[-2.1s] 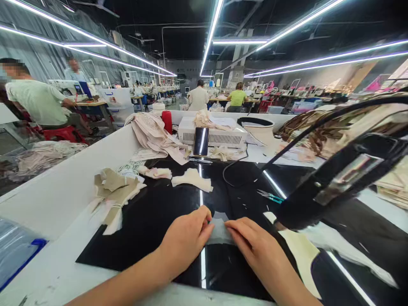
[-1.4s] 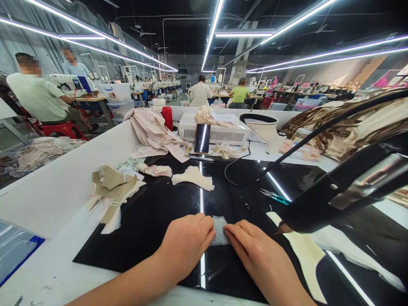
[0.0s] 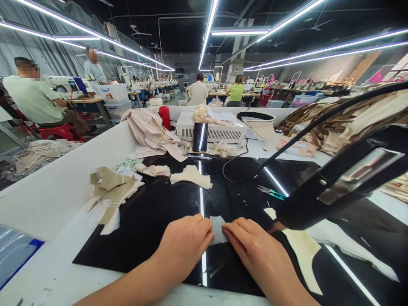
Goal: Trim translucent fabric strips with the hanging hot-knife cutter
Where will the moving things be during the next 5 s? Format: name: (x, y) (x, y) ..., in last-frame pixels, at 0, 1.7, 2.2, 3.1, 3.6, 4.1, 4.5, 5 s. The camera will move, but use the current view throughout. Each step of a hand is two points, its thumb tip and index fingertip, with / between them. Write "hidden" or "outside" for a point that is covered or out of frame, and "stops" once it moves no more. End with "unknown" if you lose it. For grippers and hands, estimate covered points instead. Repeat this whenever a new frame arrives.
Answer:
black hot-knife cutter: (347, 178) (347, 178) (330, 183) (296, 182) (300, 182) (292, 182) (281, 181) (340, 190)
translucent fabric strip: (217, 229) (237, 250) (239, 254) (240, 256) (241, 255) (240, 255) stops
left hand: (208, 232)/(205, 238) (236, 266)/(231, 254) (241, 273)/(231, 257) (243, 277)/(230, 259) (241, 271)/(231, 256) (240, 273)/(231, 254) (241, 274)/(231, 256) (244, 281)/(236, 258)
right hand: (229, 230)/(224, 230) (332, 216)/outside (289, 193)/(301, 164) (259, 192)/(270, 173) (261, 193)/(271, 173) (254, 191)/(265, 174) (247, 190)/(256, 171) (292, 198)/(295, 178)

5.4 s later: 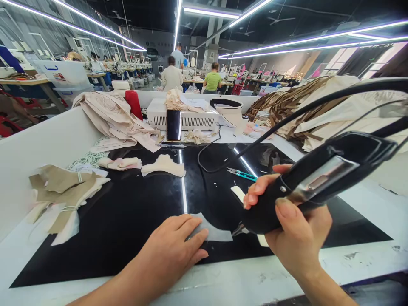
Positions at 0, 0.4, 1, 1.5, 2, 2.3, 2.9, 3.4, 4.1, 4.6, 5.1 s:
black hot-knife cutter: (316, 182) (314, 183) (313, 185) (308, 185) (307, 186) (307, 185) (307, 187) (313, 189) (223, 180) (208, 180) (210, 186)
translucent fabric strip: (209, 229) (208, 229) (211, 232) (211, 230) (210, 227) (209, 228) (210, 228) (211, 229) (184, 236) (179, 238) (178, 240)
left hand: (209, 251)/(206, 234) (206, 249)/(206, 233) (210, 255)/(209, 237) (210, 252)/(209, 234) (226, 253)/(222, 241) (225, 252)/(221, 240) (222, 249)/(220, 237) (221, 252)/(221, 237) (169, 250)/(174, 235) (161, 236)/(171, 231) (161, 236)/(172, 232)
right hand: (274, 195)/(274, 171) (274, 195)/(278, 173) (271, 195)/(275, 173) (268, 196)/(273, 174) (268, 200)/(271, 174) (267, 195)/(273, 176) (269, 197)/(273, 177) (273, 200)/(276, 176) (182, 202)/(199, 172) (173, 198)/(188, 173) (175, 207)/(187, 181)

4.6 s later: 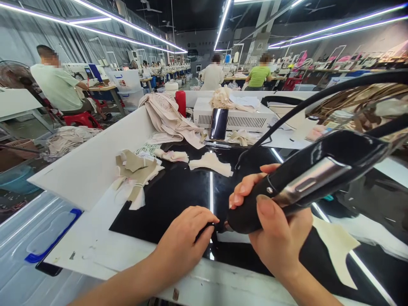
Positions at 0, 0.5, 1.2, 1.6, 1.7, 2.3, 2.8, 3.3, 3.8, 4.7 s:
black hot-knife cutter: (305, 182) (310, 190) (374, 172) (353, 179) (350, 179) (354, 189) (347, 199) (396, 186) (387, 184) (352, 180)
translucent fabric strip: (228, 235) (228, 237) (252, 237) (253, 238) (252, 238) (250, 242) (242, 240) (244, 231) (232, 222) (231, 230)
left hand: (209, 227)/(220, 226) (210, 227)/(220, 227) (233, 242)/(246, 227) (241, 260)/(250, 225) (241, 264)/(251, 226) (240, 272)/(254, 227) (238, 270)/(257, 221) (228, 245)/(227, 240) (226, 217)/(233, 207) (243, 270)/(244, 222)
right hand: (256, 193)/(265, 172) (259, 203)/(265, 179) (304, 177)/(320, 162) (292, 182)/(304, 165) (289, 184)/(301, 167) (291, 196)/(299, 176) (288, 210)/(288, 184) (338, 191)/(343, 170) (313, 185)/(324, 168) (293, 184)/(306, 169)

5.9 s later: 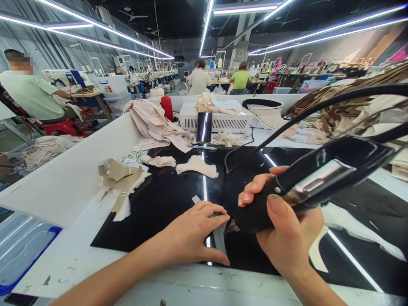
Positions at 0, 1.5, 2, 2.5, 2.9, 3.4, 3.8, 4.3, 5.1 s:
black hot-knife cutter: (309, 184) (333, 215) (359, 191) (315, 195) (322, 188) (322, 193) (321, 203) (353, 194) (392, 194)
translucent fabric strip: (218, 231) (219, 231) (228, 231) (228, 232) (228, 227) (230, 225) (230, 226) (230, 230) (234, 232)
left hand: (233, 269)/(237, 224) (229, 259)/(235, 223) (220, 233)/(223, 234) (223, 245)/(230, 237) (223, 246)/(229, 237) (224, 258)/(232, 241) (225, 260)/(233, 242) (229, 257)/(228, 241) (233, 263)/(242, 237)
right hand: (266, 191)/(275, 173) (281, 217)/(284, 192) (307, 188)/(324, 173) (273, 203)/(281, 180) (271, 191)/(284, 173) (274, 198)/(284, 178) (273, 205)/(281, 181) (296, 191)/(308, 175) (312, 192)/(331, 177)

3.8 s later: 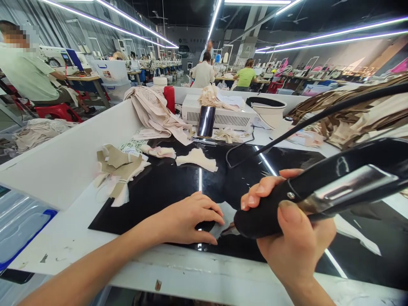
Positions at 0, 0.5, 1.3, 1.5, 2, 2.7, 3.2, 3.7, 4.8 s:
black hot-knife cutter: (328, 190) (355, 185) (384, 188) (380, 190) (382, 186) (372, 158) stops
translucent fabric strip: (225, 217) (225, 220) (229, 223) (230, 223) (224, 220) (223, 217) (209, 189) (197, 155) hidden
left hand: (219, 248)/(227, 231) (222, 244)/(222, 230) (226, 251)/(236, 227) (225, 251)/(236, 227) (219, 222)/(226, 208) (212, 209)/(215, 211) (203, 189)/(202, 182) (192, 151)/(192, 153) (215, 188)/(216, 191)
right hand: (275, 195)/(283, 174) (298, 183)/(309, 169) (311, 186)/(330, 173) (318, 186)/(336, 174) (313, 183)/(332, 171) (246, 218)/(238, 204) (220, 189)/(216, 195) (204, 154)/(203, 157) (289, 230)/(282, 223)

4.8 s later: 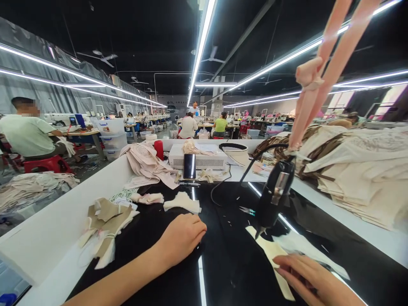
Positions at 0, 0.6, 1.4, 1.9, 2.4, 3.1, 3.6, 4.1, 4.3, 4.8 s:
translucent fabric strip: hidden (301, 244) (279, 239) (304, 257) (243, 298) (218, 278) (198, 269) (191, 265) (192, 258) (194, 255)
left hand: (202, 231)/(204, 234) (256, 282)/(262, 288) (273, 295)/(271, 278) (267, 275)/(273, 279) (260, 287)/(249, 288) (219, 266)/(214, 264) (197, 253)/(194, 256) (191, 246)/(189, 250) (192, 239)/(194, 239) (190, 242)/(194, 243)
right hand: (276, 271)/(270, 263) (283, 272)/(278, 281) (289, 234)/(285, 242) (345, 263)/(316, 266) unknown

